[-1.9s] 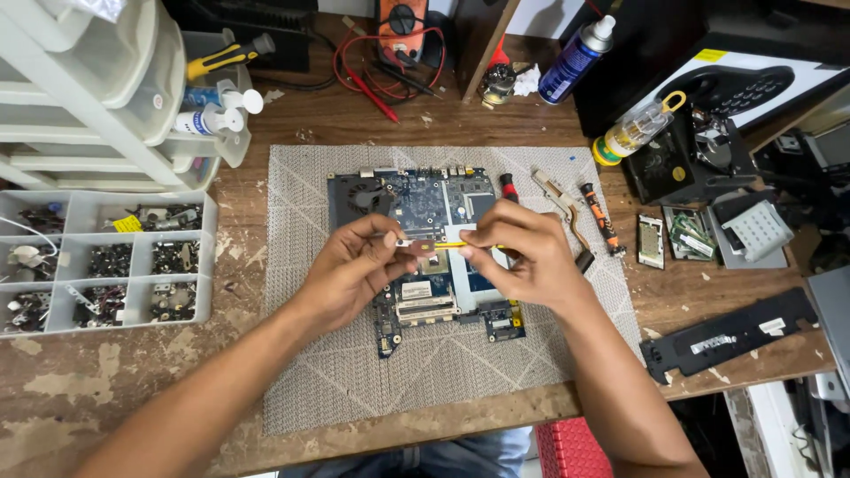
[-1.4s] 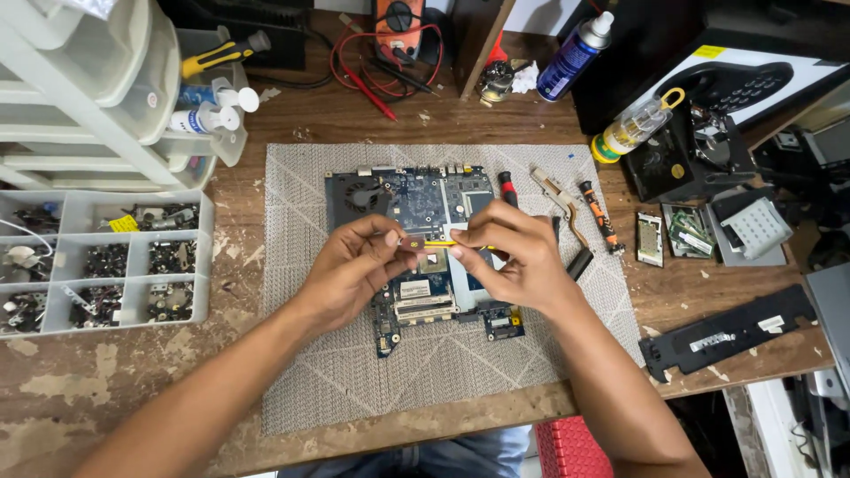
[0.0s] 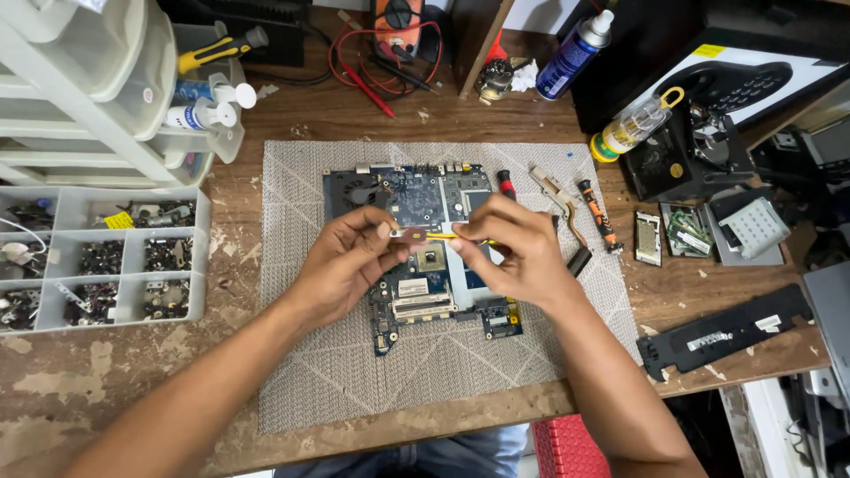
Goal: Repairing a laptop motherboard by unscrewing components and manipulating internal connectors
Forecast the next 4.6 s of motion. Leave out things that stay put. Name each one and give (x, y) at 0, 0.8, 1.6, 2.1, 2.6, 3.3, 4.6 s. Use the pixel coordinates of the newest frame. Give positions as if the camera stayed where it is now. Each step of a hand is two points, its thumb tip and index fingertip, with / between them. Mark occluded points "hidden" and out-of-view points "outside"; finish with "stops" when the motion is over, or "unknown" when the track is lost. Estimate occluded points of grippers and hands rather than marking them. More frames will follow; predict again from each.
yellow-handled brush: (450, 236) (455, 232) (475, 233) (456, 233) (457, 239) (453, 250) (440, 216)
small silver metal bracket: (400, 234) (400, 228) (414, 238) (423, 244) (424, 261) (410, 253) (412, 245)
left hand: (386, 226)/(395, 227) (382, 223)/(394, 224) (412, 269)/(412, 227) (422, 276)/(429, 238) (423, 291)/(427, 245) (414, 274)/(398, 228) (414, 259)/(383, 212)
right hand: (451, 239)/(456, 240) (458, 232)/(464, 236) (445, 247)/(434, 223) (422, 266)/(420, 226) (431, 272)/(430, 221) (457, 246)/(454, 258) (444, 225)/(436, 234)

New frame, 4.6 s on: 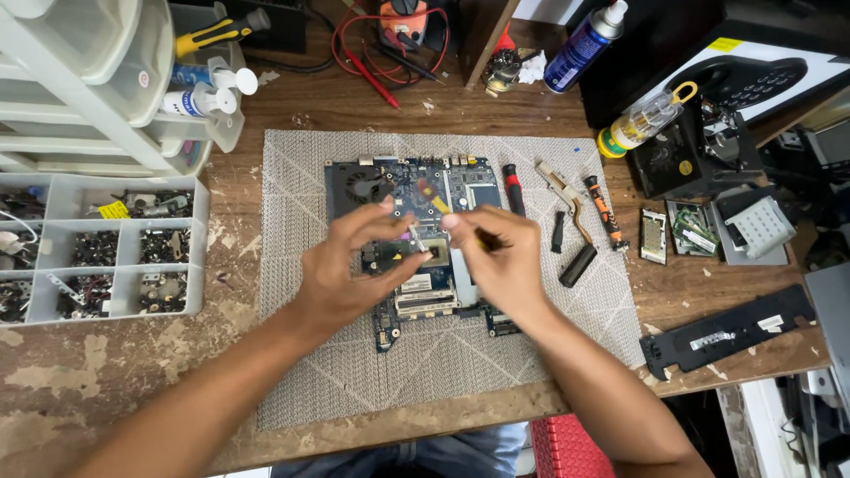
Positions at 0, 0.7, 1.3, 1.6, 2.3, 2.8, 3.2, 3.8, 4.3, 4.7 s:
yellow-handled brush: (446, 211) (445, 253) (441, 269) (455, 242) (441, 253) (444, 236) (429, 228) (438, 240) (437, 255) (435, 264)
small silver metal bracket: (418, 240) (414, 242) (431, 257) (421, 249) (415, 239) (417, 242) (414, 236) (408, 231) (417, 244) (428, 254)
left hand: (419, 254)/(389, 206) (417, 259)/(395, 214) (424, 275)/(422, 226) (418, 260)/(407, 207) (417, 260)/(392, 200) (419, 252)/(391, 190) (412, 247)/(383, 192) (409, 246)/(382, 191) (419, 260)/(392, 198) (419, 270)/(412, 211)
right hand: (451, 220)/(442, 230) (448, 250)/(466, 269) (445, 267)/(456, 285) (459, 239)/(468, 260) (445, 253)/(459, 271) (450, 235)/(462, 254) (433, 234)/(445, 255) (444, 242)/(459, 259) (441, 252)/(461, 270) (442, 263)/(457, 282)

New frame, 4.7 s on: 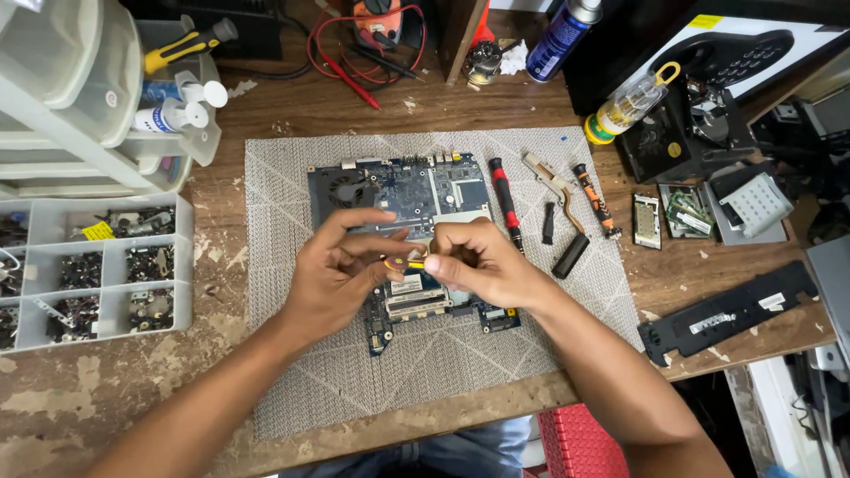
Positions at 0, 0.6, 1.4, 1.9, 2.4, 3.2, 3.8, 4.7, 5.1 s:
yellow-handled brush: (422, 264) (416, 247) (434, 223) (440, 211) (418, 253) (576, 213) (571, 212) (561, 209) (561, 209)
small silver metal bracket: (413, 255) (398, 235) (395, 230) (396, 229) (397, 233) (395, 236) (394, 233) (409, 245) (409, 253)
left hand: (405, 272)/(393, 213) (399, 254)/(371, 189) (393, 248)/(363, 182) (397, 250)/(369, 182) (398, 253)/(371, 187) (395, 247)/(399, 217) (393, 244)/(395, 234) (408, 267)/(407, 260) (406, 266)/(405, 242)
right hand: (429, 263)/(445, 281) (425, 247)/(440, 264) (438, 226)/(452, 246) (439, 211)/(458, 233) (424, 251)/(437, 273) (546, 178)/(551, 180) (506, 205)/(511, 179) (423, 248)/(417, 237) (415, 242)/(409, 241)

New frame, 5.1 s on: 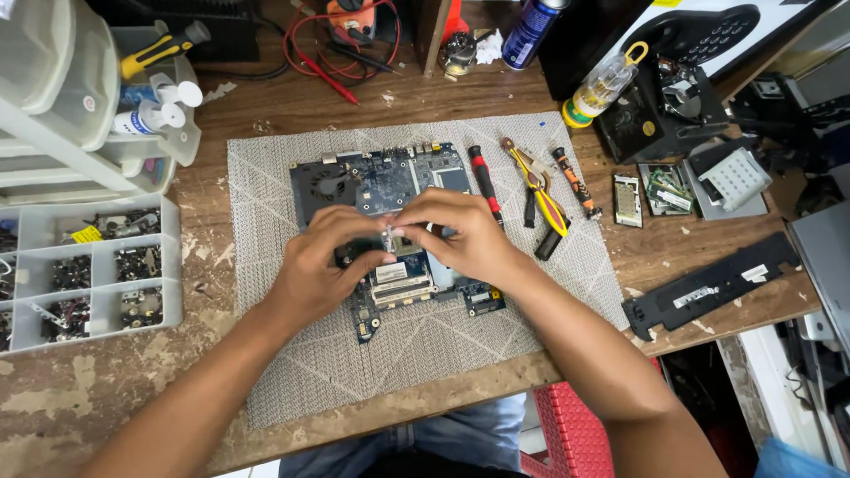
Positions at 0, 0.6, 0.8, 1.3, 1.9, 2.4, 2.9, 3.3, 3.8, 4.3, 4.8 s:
red and black screwdriver: (487, 190) (487, 190) (487, 190) (487, 190) (487, 190) (487, 195) (459, 182) (435, 181) (435, 181) (427, 201) (444, 188)
left hand: (388, 253)/(385, 229) (379, 260)/(380, 208) (373, 265)/(380, 207) (379, 265)/(384, 206) (380, 263)/(385, 207) (381, 260)/(391, 224) (394, 269)/(396, 245) (398, 277)/(400, 257) (393, 269)/(392, 262) (389, 260)/(389, 254) (387, 248)/(385, 242)
right hand: (394, 228)/(387, 226) (404, 226)/(397, 230) (405, 225)/(394, 232) (401, 227)/(392, 231) (400, 231)/(396, 233) (482, 209)/(491, 177) (456, 177)/(459, 147) (440, 177)/(445, 146) (442, 184)/(451, 145) (425, 219)/(438, 171) (446, 199)/(473, 156)

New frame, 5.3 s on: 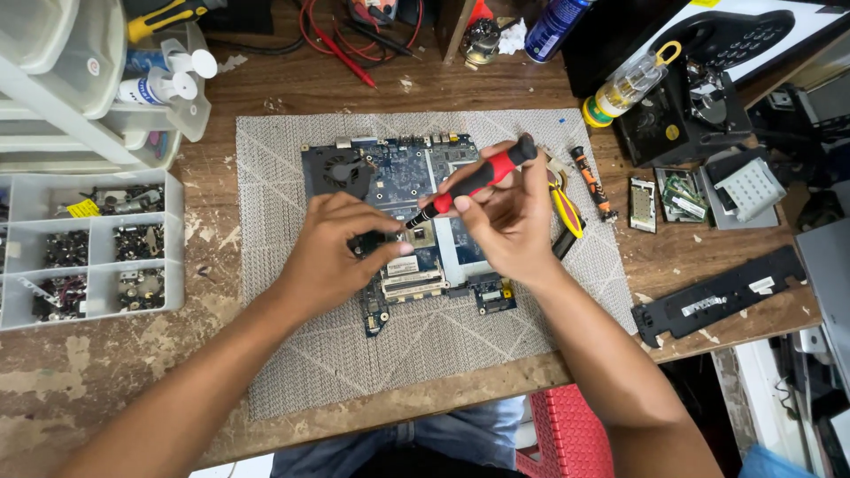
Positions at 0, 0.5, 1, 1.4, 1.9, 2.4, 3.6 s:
red and black screwdriver: (469, 185) (439, 195) (430, 199) (411, 211) (415, 209) (419, 205) (421, 211)
right hand: (459, 201)/(487, 154) (436, 213)/(471, 155) (425, 218)/(450, 169) (419, 227)/(419, 188) (405, 225)/(428, 195) (404, 222)/(429, 178) (402, 231)/(444, 204)

